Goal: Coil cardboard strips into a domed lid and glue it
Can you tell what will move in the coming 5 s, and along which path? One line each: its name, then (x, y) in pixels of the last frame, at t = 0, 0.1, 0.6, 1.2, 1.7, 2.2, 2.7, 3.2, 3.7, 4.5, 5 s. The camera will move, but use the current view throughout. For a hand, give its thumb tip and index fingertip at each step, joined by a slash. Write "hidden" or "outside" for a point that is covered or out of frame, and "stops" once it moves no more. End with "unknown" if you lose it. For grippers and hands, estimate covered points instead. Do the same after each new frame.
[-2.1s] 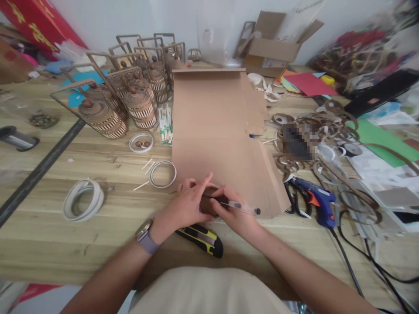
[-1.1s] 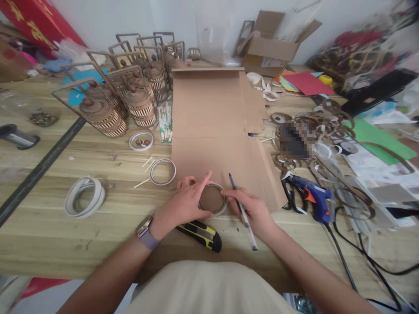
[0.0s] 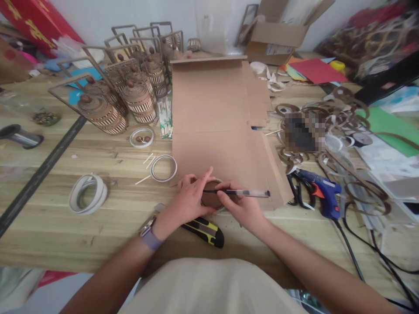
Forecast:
black and clear pen: (238, 193) (236, 193) (236, 200) (233, 192) (242, 202) (237, 202) (238, 186) (234, 181) (228, 176) (231, 163) (243, 175)
right hand: (219, 192)/(215, 191) (217, 192)/(213, 191) (218, 198)/(216, 203) (217, 195)/(216, 200) (228, 195)/(224, 193) (223, 202)/(221, 193) (224, 189)/(220, 194) (223, 188)/(226, 198) (219, 189)/(223, 197) (219, 175)/(221, 179) (228, 184)/(229, 189)

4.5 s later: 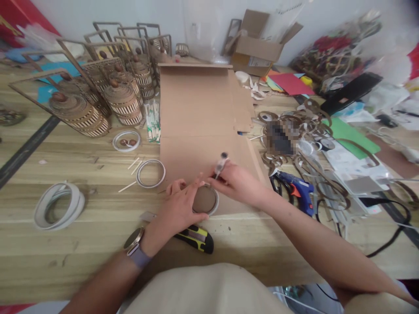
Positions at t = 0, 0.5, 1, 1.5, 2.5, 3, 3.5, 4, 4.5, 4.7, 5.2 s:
black and clear pen: (219, 167) (230, 179) (236, 180) (232, 205) (229, 203) (228, 197) (220, 207) (220, 193) (230, 178) (218, 186) (224, 172)
right hand: (208, 179)/(209, 183) (217, 188)/(217, 193) (218, 184)/(215, 185) (215, 196)/(213, 197) (213, 197)/(211, 198) (213, 195)/(208, 195) (204, 204)/(200, 206) (205, 194)/(200, 195) (215, 187)/(216, 194) (207, 193)/(208, 201) (216, 182)/(219, 188)

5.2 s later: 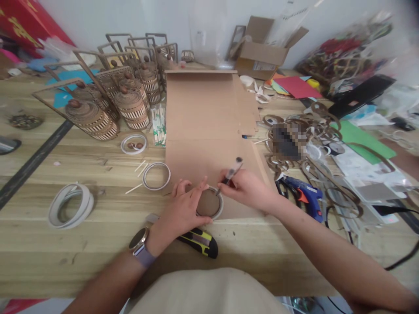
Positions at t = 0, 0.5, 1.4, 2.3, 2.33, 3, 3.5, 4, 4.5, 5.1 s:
black and clear pen: (228, 176) (223, 195) (247, 191) (224, 198) (224, 199) (271, 191) (253, 206) (236, 207) (230, 203) (231, 202)
white ring template: (209, 203) (208, 203) (209, 202) (211, 203) (211, 203) (242, 201) (229, 205) (221, 205) (217, 202) (217, 201)
left hand: (209, 219)/(208, 178) (209, 221)/(206, 178) (209, 220)/(207, 177) (209, 219)/(215, 183) (209, 220)/(215, 183) (189, 201)/(189, 192) (184, 200)/(185, 189) (193, 206)/(200, 206) (194, 207)/(201, 206) (209, 212)/(217, 186)
right hand: (221, 186)/(224, 192) (211, 203)/(209, 206) (229, 194)/(228, 202) (211, 217)/(218, 204) (211, 217)/(218, 205) (253, 193)/(258, 189) (243, 204)/(244, 205) (219, 222)/(225, 205) (216, 217)/(221, 201) (216, 217)/(221, 200)

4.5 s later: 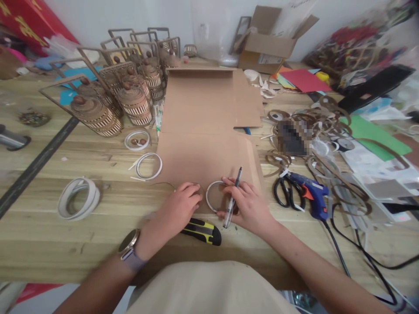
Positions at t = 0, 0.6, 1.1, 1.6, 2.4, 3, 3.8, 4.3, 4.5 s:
black and clear pen: (232, 199) (234, 198) (246, 197) (244, 196) (242, 200) (251, 195) (244, 199) (248, 197) (274, 194)
left hand: (197, 202)/(203, 201) (212, 207)/(220, 182) (212, 208)/(219, 175) (219, 207)/(226, 181) (214, 209)/(225, 181) (217, 210)/(225, 176) (218, 213)/(226, 172) stops
right hand: (219, 211)/(224, 197) (219, 212)/(224, 195) (231, 208)/(234, 196) (230, 208)/(233, 198) (230, 212)/(232, 199) (238, 197)/(238, 194) (231, 208)/(234, 200) (236, 202)/(237, 197) (255, 187)/(245, 183)

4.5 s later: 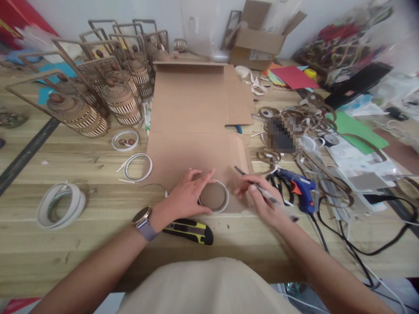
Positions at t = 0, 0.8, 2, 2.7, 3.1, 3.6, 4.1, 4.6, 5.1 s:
black and clear pen: (263, 192) (232, 189) (234, 194) (234, 195) (234, 195) (235, 195) (254, 188) (232, 189) (239, 185)
right hand: (245, 186)/(236, 181) (217, 195)/(214, 196) (226, 191)/(225, 191) (227, 192)/(225, 193) (227, 191)/(225, 194) (227, 192)/(225, 193) (236, 184)/(227, 182) (219, 193)/(217, 191) (222, 186)/(221, 185)

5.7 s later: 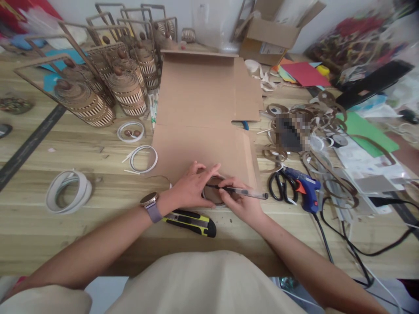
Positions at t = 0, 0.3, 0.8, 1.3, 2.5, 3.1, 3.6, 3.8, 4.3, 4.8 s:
black and clear pen: (237, 191) (241, 192) (242, 190) (238, 198) (238, 190) (237, 189) (261, 184) (243, 197) (239, 197) (261, 188)
right hand: (221, 190)/(219, 190) (224, 193)/(223, 194) (228, 193)/(227, 195) (221, 200)/(225, 189) (222, 187)/(218, 188) (220, 187)/(219, 193) (241, 182)/(237, 183) (225, 201)/(231, 191) (223, 202)/(227, 191) (245, 183)/(236, 185)

